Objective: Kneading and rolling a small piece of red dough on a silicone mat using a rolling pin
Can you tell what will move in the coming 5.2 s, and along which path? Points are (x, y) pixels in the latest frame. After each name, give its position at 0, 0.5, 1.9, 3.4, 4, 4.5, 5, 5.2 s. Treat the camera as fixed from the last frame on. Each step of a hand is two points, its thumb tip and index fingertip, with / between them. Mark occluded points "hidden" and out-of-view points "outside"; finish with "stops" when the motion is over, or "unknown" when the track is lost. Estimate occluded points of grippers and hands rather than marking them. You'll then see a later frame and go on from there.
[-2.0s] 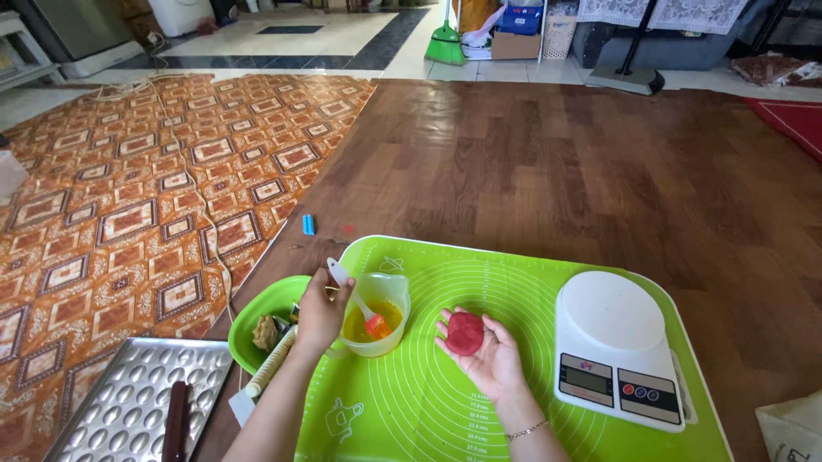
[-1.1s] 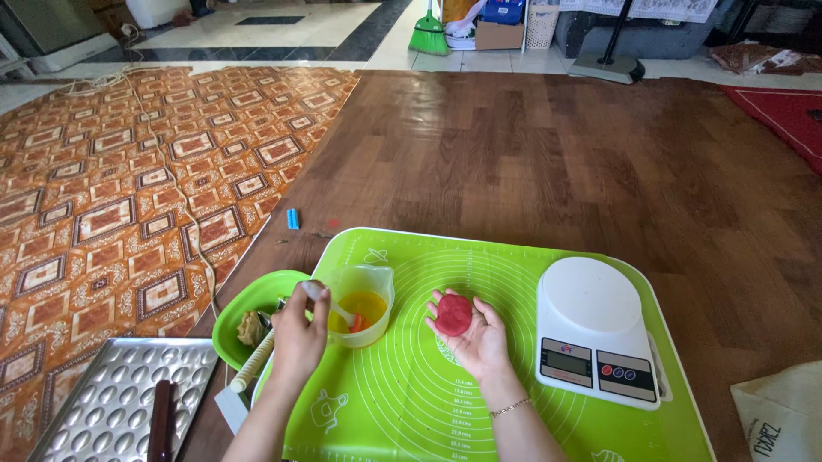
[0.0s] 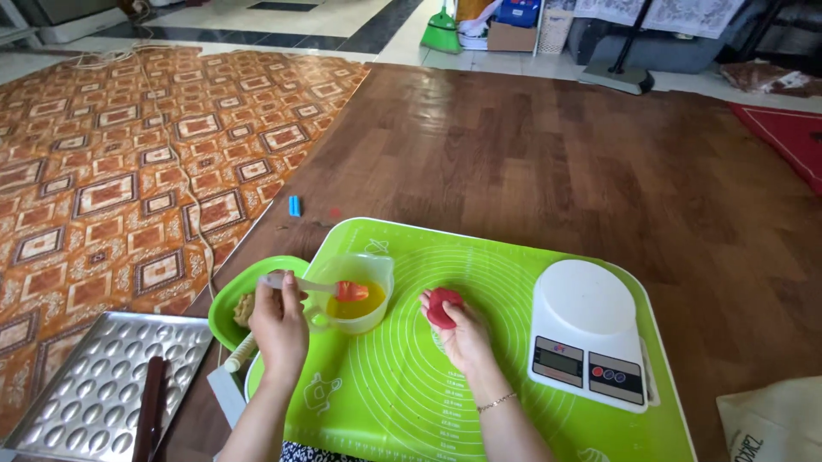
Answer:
red dough: (443, 307) (439, 310) (435, 315) (446, 308) (446, 318) (445, 327) (445, 336) (432, 315)
pastry brush with orange head: (319, 287) (341, 281) (406, 300) (251, 282) (156, 306) (174, 309) (165, 292) (165, 292)
clear plastic measuring cup: (357, 294) (357, 294) (357, 294) (279, 270) (162, 292) (175, 300) (172, 285) (172, 285)
lap table with green silicone mat: (465, 338) (465, 338) (465, 338) (465, 338) (465, 338) (465, 338) (465, 338) (481, 345)
left hand: (286, 279)/(291, 284) (305, 279)/(311, 276) (384, 303)/(391, 296) (227, 290)/(250, 314) (142, 306)/(160, 317) (201, 324)/(175, 303) (237, 370)/(244, 352) (286, 338)/(292, 339)
right hand: (439, 307)/(439, 294) (460, 295)/(436, 293) (484, 288)/(429, 290) (448, 315)/(438, 292) unknown

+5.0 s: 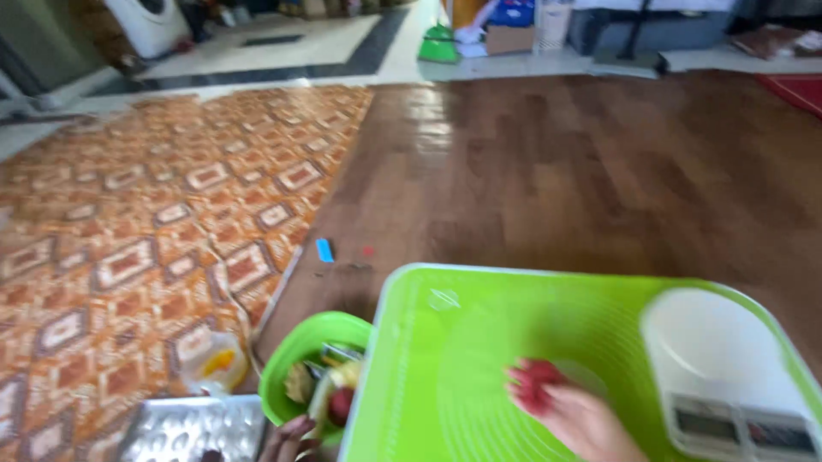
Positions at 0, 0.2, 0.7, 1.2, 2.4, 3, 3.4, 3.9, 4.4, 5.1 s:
red dough: (536, 385) (524, 367) (501, 369) outside (816, 380) (786, 349) (540, 322) (542, 321) (540, 327) (526, 328)
lap table with green silicone mat: (572, 385) (567, 383) (563, 381) (553, 375) (547, 366) (564, 364) stops
left hand: (301, 443)/(303, 419) (351, 402)/(354, 399) (340, 393)/(338, 373) (340, 372)/(337, 400) (355, 317)/(352, 341) (386, 327)/(383, 308) (508, 309)/(546, 300) (544, 348)/(525, 300) (536, 342)/(534, 318) (524, 340)/(533, 320)
right hand: (547, 390)/(526, 366) (527, 375)/(507, 348) (505, 376)/(483, 355) outside outside/(809, 358) outside/(801, 324) (536, 329)/(523, 308) (543, 340)/(528, 310) (537, 343)/(525, 321) (538, 338)/(527, 313)

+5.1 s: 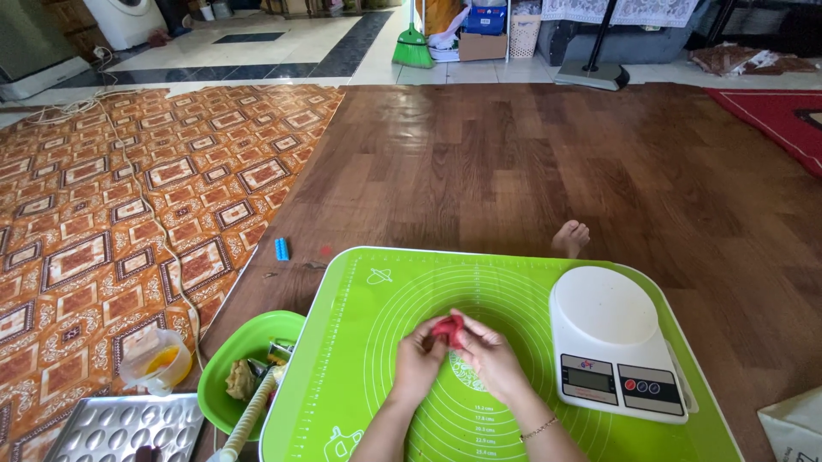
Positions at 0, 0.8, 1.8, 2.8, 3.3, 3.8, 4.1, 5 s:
red dough: (448, 330) (445, 331) (455, 336) (459, 335) (459, 337) (461, 343) (459, 336) (455, 339)
left hand: (446, 342)/(455, 321) (424, 327)/(443, 324) (442, 342)/(449, 328) (436, 339)/(449, 327) (448, 354)/(446, 320) (449, 351)/(453, 331) (441, 340)/(448, 338) (445, 353)/(443, 321)
right hand: (457, 339)/(451, 315) (461, 350)/(449, 317) (465, 341)/(452, 326) (471, 338)/(462, 326) (446, 355)/(447, 330) (463, 345)/(453, 333) (448, 351)/(447, 330) (453, 349)/(458, 307)

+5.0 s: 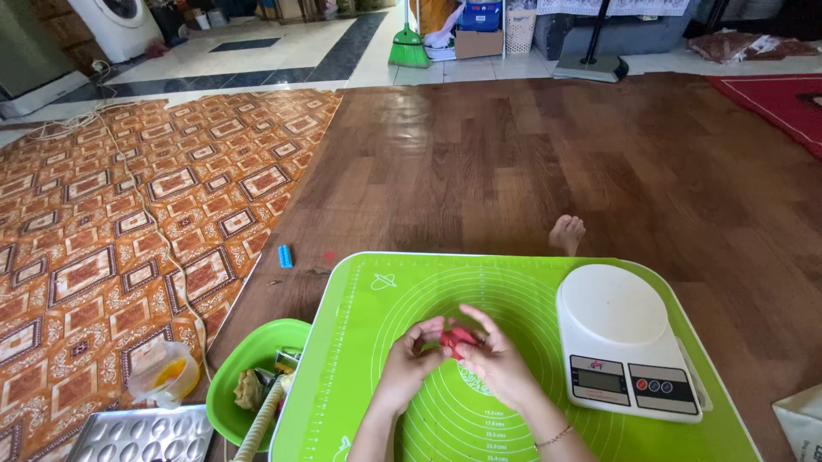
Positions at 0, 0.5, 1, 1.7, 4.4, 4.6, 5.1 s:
red dough: (459, 341) (463, 351) (478, 337) (452, 343) (449, 394) stops
brown wooden rolling pin: outside outside outside outside hidden (359, 406) (442, 399)
left hand: (449, 356)/(446, 323) (447, 354)/(447, 343) (381, 323)/(394, 323) (466, 358)/(459, 322) unknown
right hand: (457, 351)/(460, 309) (466, 353)/(450, 342) (463, 340)/(462, 334) (470, 347)/(468, 303) (496, 348)/(488, 330) (485, 335)/(480, 316) (432, 346)/(444, 318)

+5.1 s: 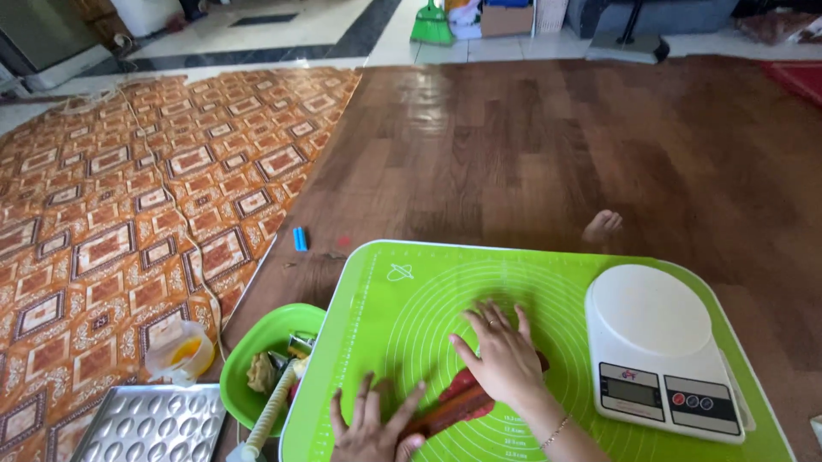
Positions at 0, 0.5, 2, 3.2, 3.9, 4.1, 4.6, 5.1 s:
red dough: (465, 394) (461, 373) (483, 433) (469, 379) (474, 394) (475, 391) (474, 407) (455, 417)
brown wooden rolling pin: (462, 403) (452, 376) (472, 439) (451, 387) (458, 408) (459, 409) (472, 423) (476, 422)
left hand: (426, 441)/(421, 387) (390, 369)/(387, 331) outside/(416, 414) (416, 372)/(392, 333) (431, 422)/(416, 393) (432, 434)/(417, 417) (436, 446)/(424, 423) (426, 441)/(424, 418)
right hand: (450, 340)/(463, 311) (452, 296)/(467, 288) outside/(467, 389) (451, 361)/(456, 304) (456, 372)/(464, 315) (455, 375)/(465, 313) (473, 384)/(465, 376) (443, 440)/(457, 405)

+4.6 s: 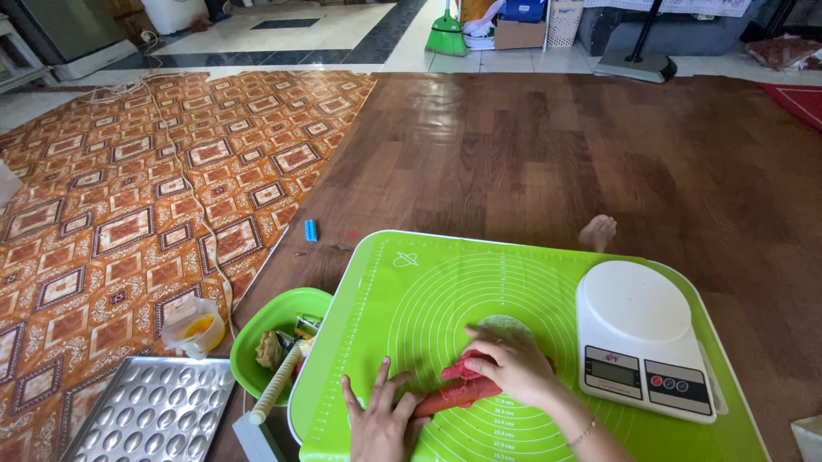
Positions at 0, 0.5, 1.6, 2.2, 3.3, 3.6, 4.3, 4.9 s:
red dough: (467, 380) (449, 389) (449, 388) (434, 341) (446, 320) (454, 329) (480, 335) (481, 328)
brown wooden rolling pin: (465, 391) (466, 392) (458, 393) (455, 347) (444, 341) (448, 343) stops
left hand: (431, 420)/(421, 397) (421, 415)/(421, 393) (427, 410)/(420, 386) (417, 349)/(418, 332) (400, 349)/(410, 332) (403, 350)/(419, 327) stops
right hand: (468, 361)/(461, 355) (438, 411)/(453, 381) (442, 373)/(449, 376) (439, 334)/(443, 340) (433, 323)/(435, 333) (442, 336)/(433, 324) (472, 330)/(455, 305) (466, 319)/(470, 344)

